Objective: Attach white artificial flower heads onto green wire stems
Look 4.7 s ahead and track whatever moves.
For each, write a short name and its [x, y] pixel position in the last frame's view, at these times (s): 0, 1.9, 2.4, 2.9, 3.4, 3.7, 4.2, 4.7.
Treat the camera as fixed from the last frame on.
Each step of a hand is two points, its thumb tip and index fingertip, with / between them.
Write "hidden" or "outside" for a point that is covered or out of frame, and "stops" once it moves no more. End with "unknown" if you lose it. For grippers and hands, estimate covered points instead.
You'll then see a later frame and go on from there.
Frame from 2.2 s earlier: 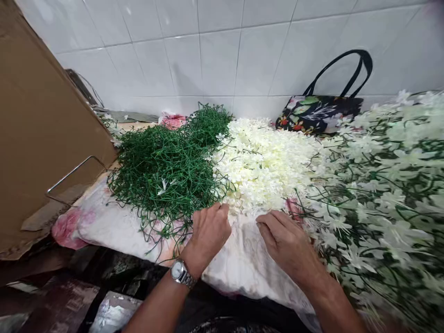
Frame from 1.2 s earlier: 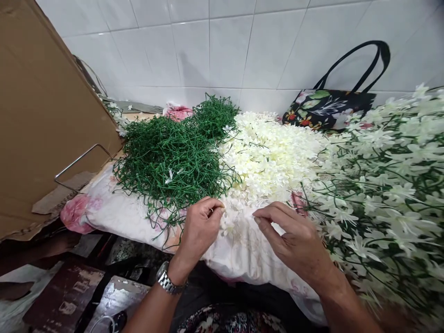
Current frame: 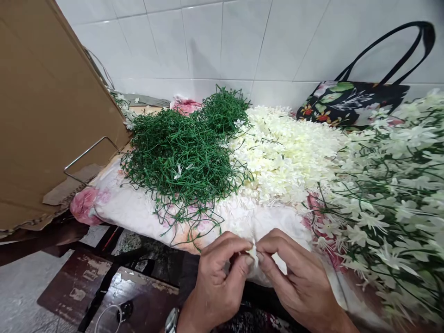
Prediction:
white six-petal flower head: [253, 253] hidden hidden hidden [286, 256] [267, 274] [258, 266] [257, 258]
green branched wire stem: hidden [192, 222] [182, 226] [138, 209] [189, 240] [242, 265] [248, 265] [251, 257]
left hand: [245, 256]/[258, 259] [181, 218]/[190, 225] [177, 224]/[182, 226] [140, 213]/[137, 214] [195, 241]/[189, 251] [244, 262]/[243, 268] [247, 262]/[252, 272] [247, 255]/[257, 270]

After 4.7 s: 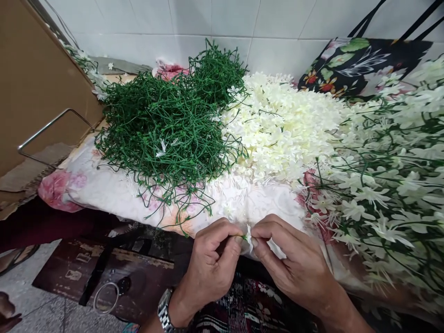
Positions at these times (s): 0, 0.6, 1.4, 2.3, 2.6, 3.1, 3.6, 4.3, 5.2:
white six-petal flower head: [249, 238] [244, 235] [248, 238] [243, 242] [245, 245] [245, 245] [237, 238] [187, 238] [207, 218]
green branched wire stem: [242, 238] [238, 233] [242, 237] [234, 242] [238, 245] [238, 244] [232, 238] [186, 255] hidden
left hand: [238, 235]/[248, 250] [233, 235]/[241, 251] [234, 238]/[240, 256] [235, 238]/[238, 257] [235, 242]/[239, 261] [235, 241]/[238, 263] [233, 236]/[236, 259] [197, 255]/[191, 264] [210, 215]/[223, 213]
right hand: [257, 237]/[251, 246] [251, 233]/[248, 242] [254, 235]/[253, 245] [255, 244]/[247, 243] [256, 243]/[249, 247] [252, 245]/[246, 254] [245, 237]/[238, 245] [237, 264]/[226, 273] [244, 193]/[249, 202]

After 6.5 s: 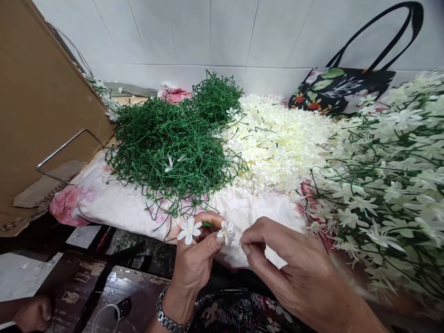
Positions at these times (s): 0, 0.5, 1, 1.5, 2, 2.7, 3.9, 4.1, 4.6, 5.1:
white six-petal flower head: [189, 230] [201, 248] [210, 255] [201, 245] [208, 252] [228, 271] [238, 248] [240, 247] [229, 246] [231, 264]
green branched wire stem: [206, 225] [216, 239] [221, 240] [217, 237] [228, 241] [245, 246] [233, 250] [235, 249] [235, 238] [241, 240]
white six-petal flower head: [226, 232] [235, 239] [237, 238] [238, 240] [247, 238] [252, 245] [242, 235] [242, 234] [240, 234] [248, 241]
left hand: [231, 233]/[223, 227] [234, 239]/[240, 234] [231, 237]/[238, 236] [236, 238]/[235, 240] [230, 240]/[245, 235] [236, 252]/[253, 252] [232, 257]/[244, 249] [233, 259]/[242, 253] [232, 243]/[241, 254] [232, 247]/[247, 249]
right hand: [253, 243]/[244, 254] [246, 241]/[240, 257] [247, 239]/[240, 251] [248, 242]/[244, 244] [256, 237]/[251, 244] [263, 246]/[259, 256] [250, 234]/[246, 238] [249, 233]/[245, 239] [250, 235]/[246, 240] [259, 244]/[253, 246]

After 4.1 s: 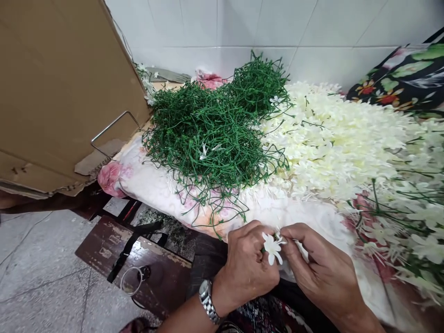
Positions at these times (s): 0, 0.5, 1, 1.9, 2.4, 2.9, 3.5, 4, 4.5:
white six-petal flower head: [272, 248] [260, 244] [263, 262] [274, 261] [302, 224] [360, 225] hidden hidden hidden
green branched wire stem: [266, 248] [268, 237] [276, 241] [287, 239] [315, 214] hidden hidden hidden hidden
white six-petal flower head: [278, 235] [276, 234] [287, 244] [300, 244] hidden hidden hidden hidden hidden
left hand: [262, 257]/[275, 254] [264, 241]/[275, 256] [265, 246]/[282, 252] [279, 242]/[301, 233] [307, 217]/[327, 220] [359, 231]/[385, 185] [228, 212]/[238, 215] [230, 215]/[243, 220] [229, 208]/[240, 213]
right hand: [287, 236]/[282, 241] [288, 238]/[284, 242] [302, 251]/[295, 251] [320, 243]/[313, 256] [415, 255]/[410, 242] [405, 250]/[391, 242] [355, 243]/[344, 229] [255, 208]/[251, 213] [288, 217]/[289, 228]

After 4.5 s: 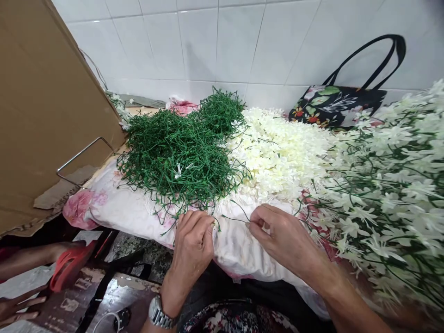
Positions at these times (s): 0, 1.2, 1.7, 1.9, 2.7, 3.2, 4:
green branched wire stem: [216, 223] [202, 227] [208, 225] [214, 227] [233, 234] [233, 238] [243, 248]
white six-petal flower head: hidden hidden hidden hidden [266, 228] [259, 233] [271, 240]
left hand: [206, 222]/[216, 225] [219, 233]/[215, 233] [216, 228]/[216, 230] [223, 221]/[222, 231] [255, 231]/[252, 232] [251, 236]/[253, 242] [265, 246]/[264, 245]
right hand: [256, 222]/[257, 231] [253, 206]/[253, 217] unknown

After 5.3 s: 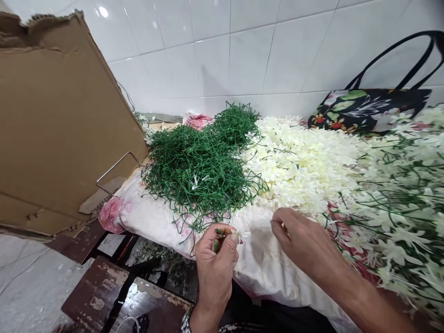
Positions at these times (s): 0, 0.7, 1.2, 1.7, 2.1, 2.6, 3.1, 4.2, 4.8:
green branched wire stem: [217, 240] [237, 259] [250, 280] [241, 265] [242, 257] [258, 278] [263, 281] [266, 275] [243, 255]
white six-petal flower head: [241, 235] [261, 250] [265, 251] [267, 255] [270, 260] [283, 272] [281, 270] [274, 262] hidden
left hand: [237, 232]/[234, 237] [248, 245]/[253, 243] [249, 257]/[265, 254] [254, 255]/[256, 245] [262, 252]/[264, 258] [266, 264]/[284, 260] [263, 268]/[280, 273] [262, 265]/[273, 284] [253, 245]/[258, 255]
right hand: [277, 221]/[276, 232] [274, 250]/[276, 264] [276, 250]/[276, 264] [280, 254]/[277, 267] [279, 261]/[273, 262] [296, 268]/[294, 280] [292, 266]/[288, 275] [283, 261]/[278, 270] [312, 215]/[300, 221]

